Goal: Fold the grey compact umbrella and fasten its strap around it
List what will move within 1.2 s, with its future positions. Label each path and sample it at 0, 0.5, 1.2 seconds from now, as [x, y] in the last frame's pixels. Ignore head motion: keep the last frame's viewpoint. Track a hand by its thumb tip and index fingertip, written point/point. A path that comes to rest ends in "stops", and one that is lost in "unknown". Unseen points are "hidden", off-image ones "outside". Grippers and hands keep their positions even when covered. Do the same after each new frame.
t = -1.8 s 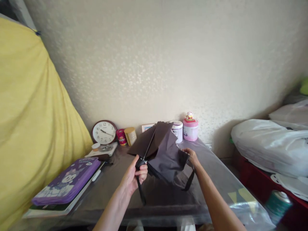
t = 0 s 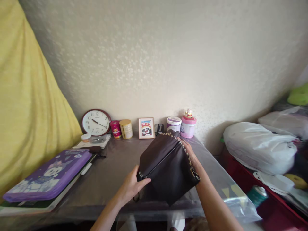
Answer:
grey compact umbrella: [167, 167] [161, 166] [158, 168]
left hand: [150, 177]/[147, 168] [145, 170]/[142, 176] [143, 170]/[140, 176]

